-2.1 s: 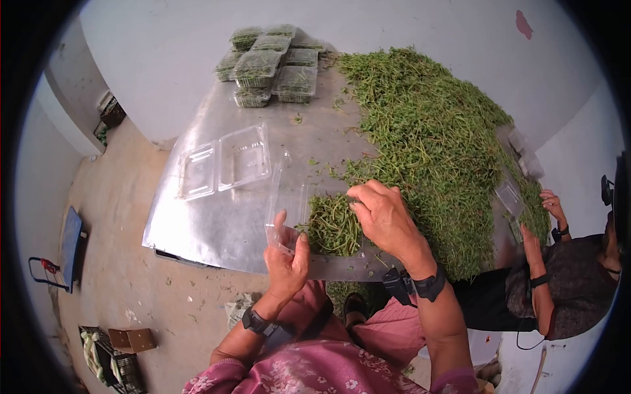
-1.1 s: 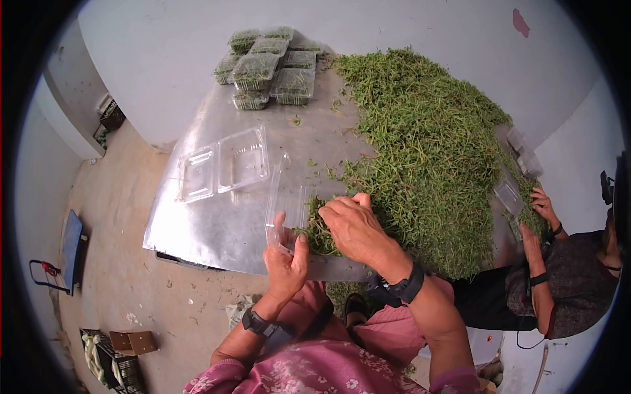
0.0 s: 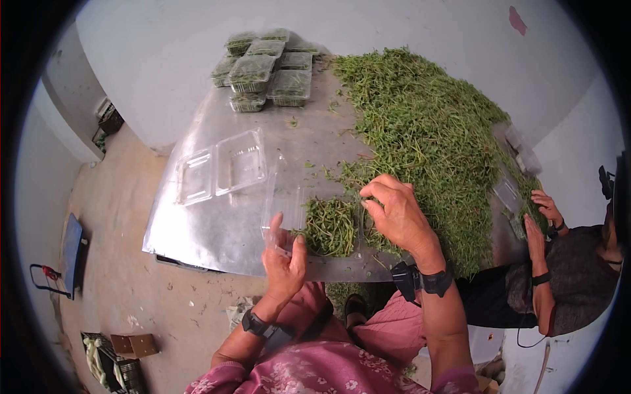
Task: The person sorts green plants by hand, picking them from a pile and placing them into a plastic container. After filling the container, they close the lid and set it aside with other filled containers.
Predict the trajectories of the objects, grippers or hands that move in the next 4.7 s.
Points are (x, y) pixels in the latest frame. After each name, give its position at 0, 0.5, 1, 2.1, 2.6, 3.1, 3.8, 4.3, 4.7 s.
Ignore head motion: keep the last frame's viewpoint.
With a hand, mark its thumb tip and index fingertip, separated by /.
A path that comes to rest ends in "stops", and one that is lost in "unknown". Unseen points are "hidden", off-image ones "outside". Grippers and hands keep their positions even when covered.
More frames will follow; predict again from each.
right hand: (368, 206)/(366, 197) (350, 217)/(347, 213) (330, 238)/(326, 238) (393, 183)/(395, 181) (399, 202)/(398, 179) (401, 192)/(403, 179) (403, 181)/(411, 174) (399, 201)/(416, 204) (402, 190)/(407, 185)

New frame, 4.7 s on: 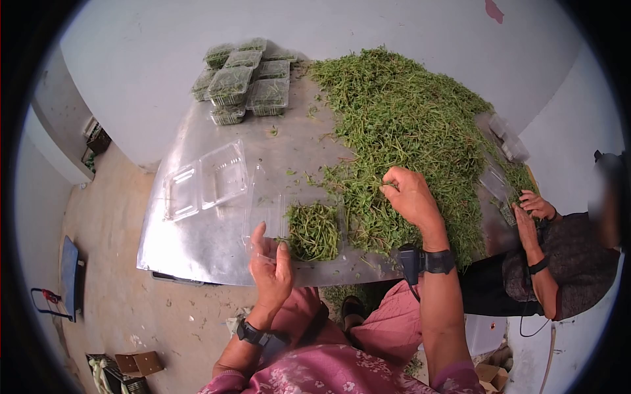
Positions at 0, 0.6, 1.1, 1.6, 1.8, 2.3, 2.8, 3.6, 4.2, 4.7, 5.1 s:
small bunch of green plant stems: hidden hidden (384, 184) (371, 184) (352, 186) (323, 218) (311, 218) hidden hidden hidden hidden
right hand: (384, 190)/(389, 184) (375, 193)/(388, 179) (382, 191)/(391, 183) (373, 193)/(378, 184) (355, 197)/(365, 188) (337, 229)/(336, 214) (326, 233)/(315, 217) (326, 224)/(331, 219) (327, 218)/(321, 208) (336, 215)/(333, 211) (348, 242)/(349, 237)

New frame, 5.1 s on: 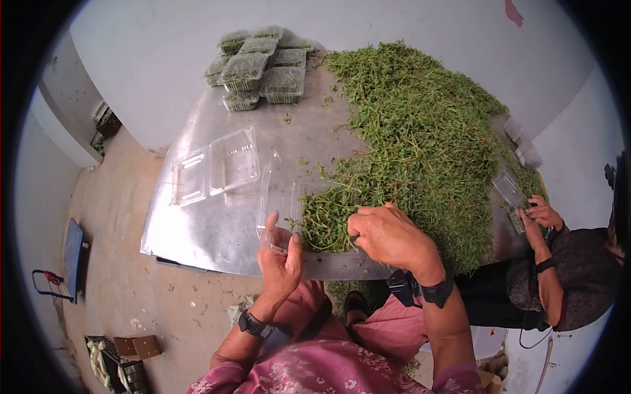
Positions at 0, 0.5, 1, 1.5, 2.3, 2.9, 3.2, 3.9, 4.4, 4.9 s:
right hand: (358, 237)/(360, 232) (342, 231)/(347, 227) (350, 192)/(354, 182) (359, 193)/(360, 184) (342, 224)/(344, 213) (341, 214)/(334, 203) (342, 218)/(334, 207) (325, 226)/(317, 211) (318, 236)/(312, 231) (318, 236)/(315, 233)

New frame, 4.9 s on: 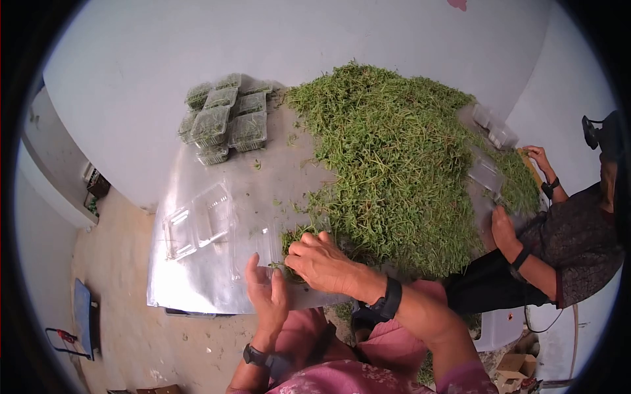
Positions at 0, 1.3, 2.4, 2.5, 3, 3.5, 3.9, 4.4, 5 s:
pinch of green sprigs: hidden hidden hidden hidden hidden (379, 210) (360, 212) (301, 248) hidden
right hand: (298, 268)/(295, 266) (408, 202)/(411, 194) (375, 205)/(375, 202) (376, 203)/(376, 200) (379, 221)/(364, 208) (379, 214)/(379, 206) (361, 220)/(357, 210) (304, 249)/(305, 230) (296, 256)/(285, 244)

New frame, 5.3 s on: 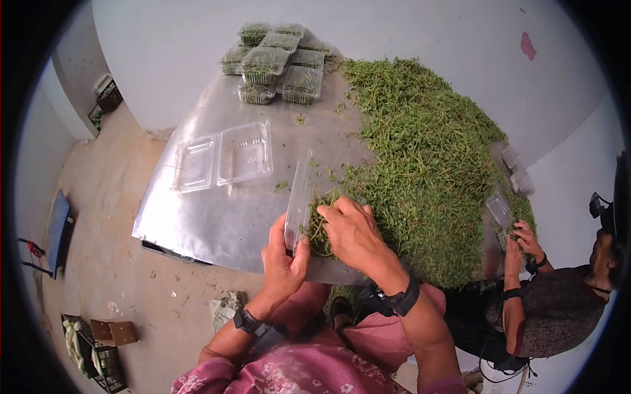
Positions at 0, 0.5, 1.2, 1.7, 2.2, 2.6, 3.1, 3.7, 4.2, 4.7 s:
pinch of green sprigs: hidden hidden hidden hidden hidden hidden (404, 199) (404, 190) (365, 205) hidden
right hand: (331, 226)/(327, 211) (325, 232)/(320, 214) (390, 184)/(383, 176) (402, 192)/(396, 187) (366, 198)/(368, 185) (419, 191)/(416, 182) (414, 207)/(407, 192) (404, 192)/(404, 183) (379, 216)/(372, 199) (354, 223)/(349, 218)

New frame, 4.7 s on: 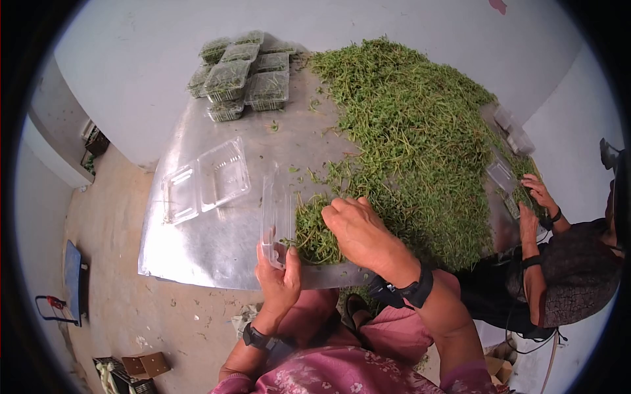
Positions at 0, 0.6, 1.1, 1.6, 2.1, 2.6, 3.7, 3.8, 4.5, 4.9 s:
clear plastic clamshell container: (307, 230) (308, 230) (308, 229) (305, 230) (298, 230) (292, 231) stops
left hand: (292, 249)/(274, 228) (292, 249)/(274, 229) (292, 249)/(274, 228) (290, 248)/(272, 228) (281, 248)/(266, 228) (276, 248)/(259, 228) stops
right hand: (340, 224)/(334, 220) (340, 216)/(331, 210) (328, 218)/(322, 212) (354, 217)/(348, 208) (416, 208)/(412, 203) (402, 210)/(399, 205) (365, 208)/(353, 202) (369, 201)/(363, 192) (383, 206)/(394, 195) (395, 196)/(399, 184)

